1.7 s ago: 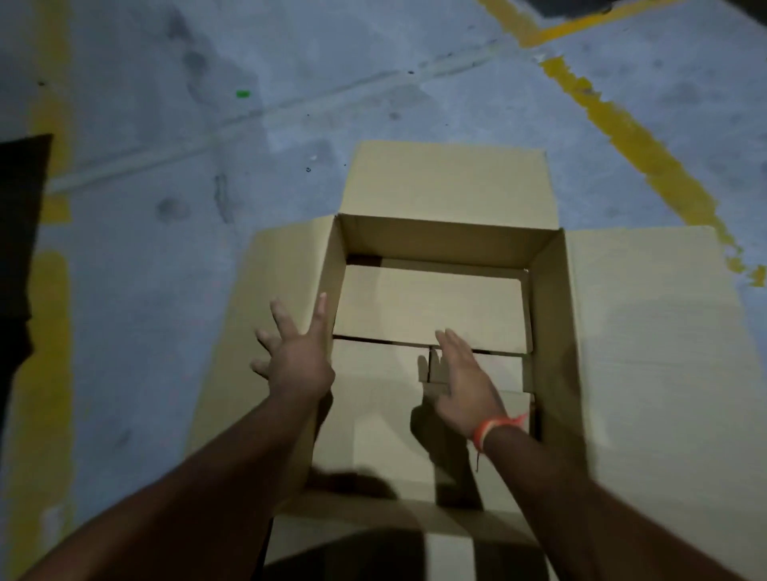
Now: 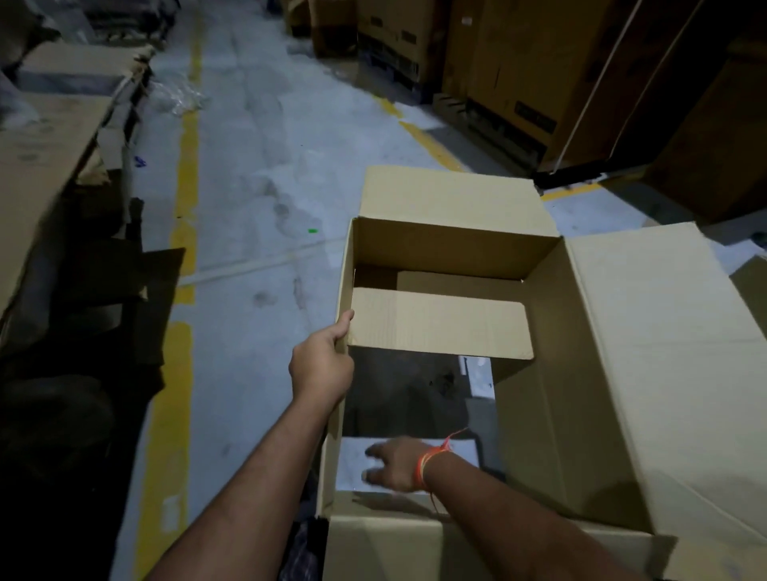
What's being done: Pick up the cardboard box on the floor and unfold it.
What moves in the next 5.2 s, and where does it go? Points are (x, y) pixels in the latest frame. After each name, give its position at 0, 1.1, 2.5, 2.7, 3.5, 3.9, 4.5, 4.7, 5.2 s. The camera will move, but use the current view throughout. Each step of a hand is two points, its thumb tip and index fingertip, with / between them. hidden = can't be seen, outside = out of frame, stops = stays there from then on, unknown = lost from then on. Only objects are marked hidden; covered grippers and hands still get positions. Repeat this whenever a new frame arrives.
brown Flipkart cardboard box: (461, 371) (467, 357) (437, 413) (437, 395) (442, 389) (443, 390) (440, 391) (443, 393) (447, 401)
left hand: (333, 357)/(349, 305) (344, 353)/(370, 305) (379, 451)/(367, 433) (400, 418)/(371, 385) (384, 381)/(357, 352) (389, 376)/(362, 343) (420, 383)/(413, 329) (429, 391)/(394, 334) (381, 380)/(321, 370)
right hand: (362, 475)/(370, 448) (399, 333)/(409, 291) (482, 470)/(490, 481) (472, 459)/(477, 467) (552, 401)/(541, 383) (580, 398)/(579, 377) (521, 399)/(506, 388) stops

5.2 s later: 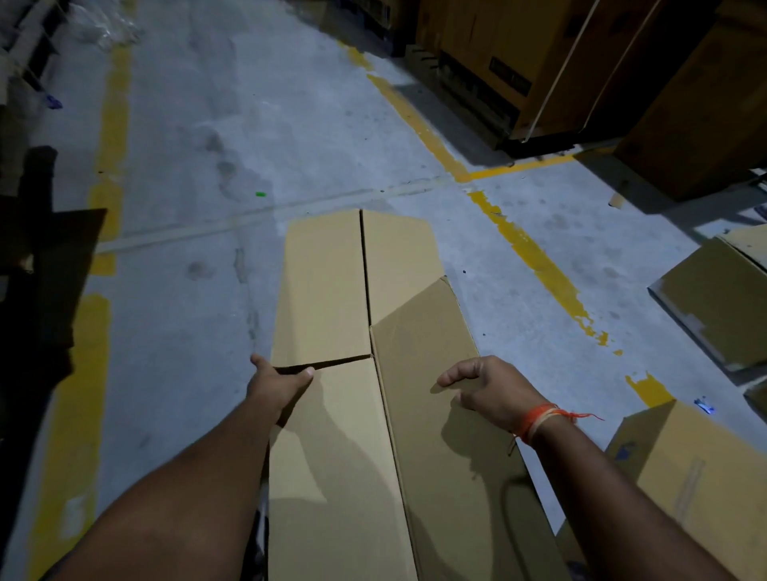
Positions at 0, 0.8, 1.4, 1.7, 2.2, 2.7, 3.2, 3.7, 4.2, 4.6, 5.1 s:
brown Flipkart cardboard box: (381, 395) (392, 385) (349, 404) (353, 390) (390, 350) (335, 421) (335, 412) (336, 412) (341, 404) stops
left hand: (312, 370)/(243, 357) (305, 302)/(305, 312) (308, 301)/(326, 318) (346, 329)/(344, 313) (335, 311)/(339, 271) (269, 382)/(272, 351) (276, 380)/(284, 336) (274, 381)/(278, 335) (280, 383)/(285, 336) stops
right hand: (462, 397)/(440, 384) (464, 391)/(431, 366) (317, 489)/(357, 364) (297, 498)/(334, 374) (347, 436)/(382, 367) (383, 400)/(399, 381) (409, 392)/(419, 372) (406, 387)/(419, 363) (406, 384)/(407, 368) (412, 389)/(423, 369) (410, 399)/(422, 367)

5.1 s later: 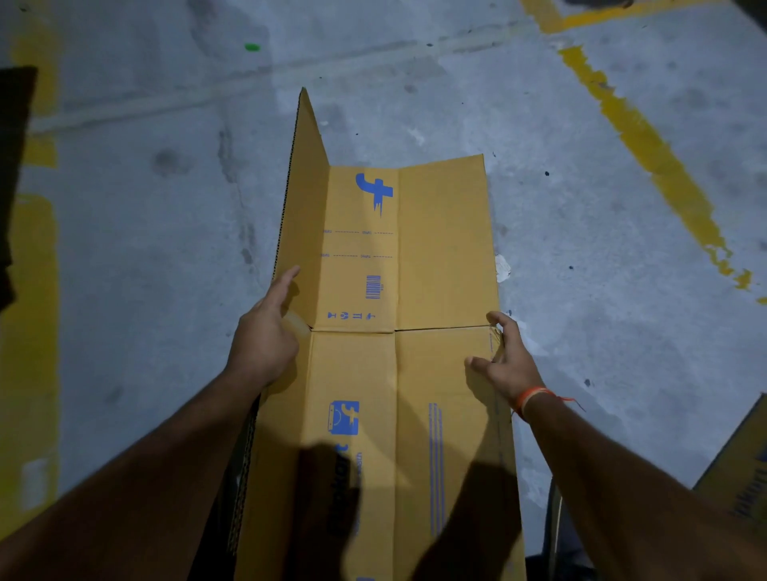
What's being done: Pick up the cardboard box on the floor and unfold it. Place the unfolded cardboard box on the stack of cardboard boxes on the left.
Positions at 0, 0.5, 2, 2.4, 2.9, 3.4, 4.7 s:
brown Flipkart cardboard box: (374, 371) (371, 353) hidden hidden hidden hidden hidden
left hand: (282, 337)/(289, 265) (269, 321)/(281, 253) unknown
right hand: (469, 361)/(489, 315) (473, 325)/(477, 279) unknown

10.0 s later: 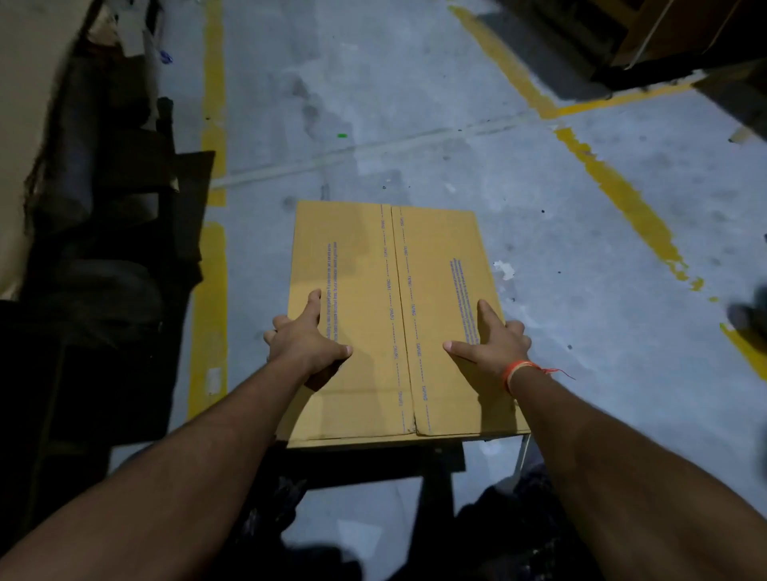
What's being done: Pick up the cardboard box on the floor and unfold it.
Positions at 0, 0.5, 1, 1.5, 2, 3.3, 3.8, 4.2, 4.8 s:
brown Flipkart cardboard box: (398, 321) (386, 336) (409, 334) (436, 340) (450, 292) (419, 334) (441, 343) (448, 345) (455, 341)
left hand: (352, 345)/(315, 288) (350, 347)/(330, 293) (410, 341)/(379, 281) (430, 353)/(385, 296) (458, 304)/(425, 238) (407, 328)/(380, 310) (388, 343)/(357, 318) (394, 364)/(365, 329) (408, 355)/(388, 325)
right hand: (447, 342)/(486, 301) (416, 375)/(458, 349) (426, 328)/(445, 323) (455, 357)/(494, 304) (472, 313)/(501, 259) (476, 351)/(487, 306) (505, 376)/(520, 336) (479, 378)/(522, 359) (460, 372)/(487, 327)

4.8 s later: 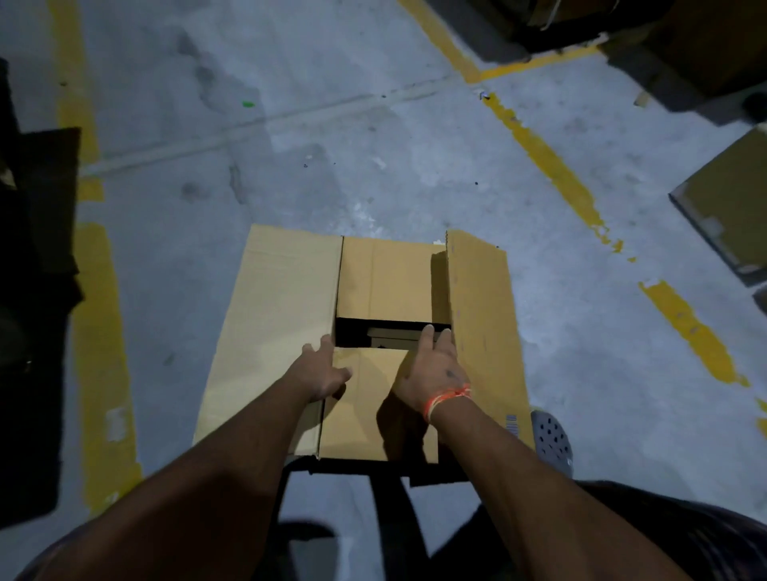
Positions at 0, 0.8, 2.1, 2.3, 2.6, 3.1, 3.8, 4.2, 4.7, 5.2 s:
brown Flipkart cardboard box: (401, 345) (422, 350) (430, 415) (426, 404) (428, 397) (422, 364) (419, 335) (419, 339) (416, 350) (420, 341)
left hand: (351, 367)/(324, 333) (374, 370)/(337, 336) (410, 519)/(386, 544) (417, 518)/(386, 523) (413, 448)/(398, 460) (364, 372)/(403, 380) (399, 239)/(381, 211) (359, 289)/(356, 237) (326, 349)/(338, 309) (337, 331)/(343, 297)
right hand: (411, 379)/(434, 324) (482, 372)/(512, 351) (499, 571)/(472, 554) (493, 568)/(473, 541) (462, 496)/(455, 480) (465, 394)/(458, 379) (462, 256)/(467, 224) (465, 282)/(458, 240) (466, 361)/(460, 318) (428, 397)/(421, 354)

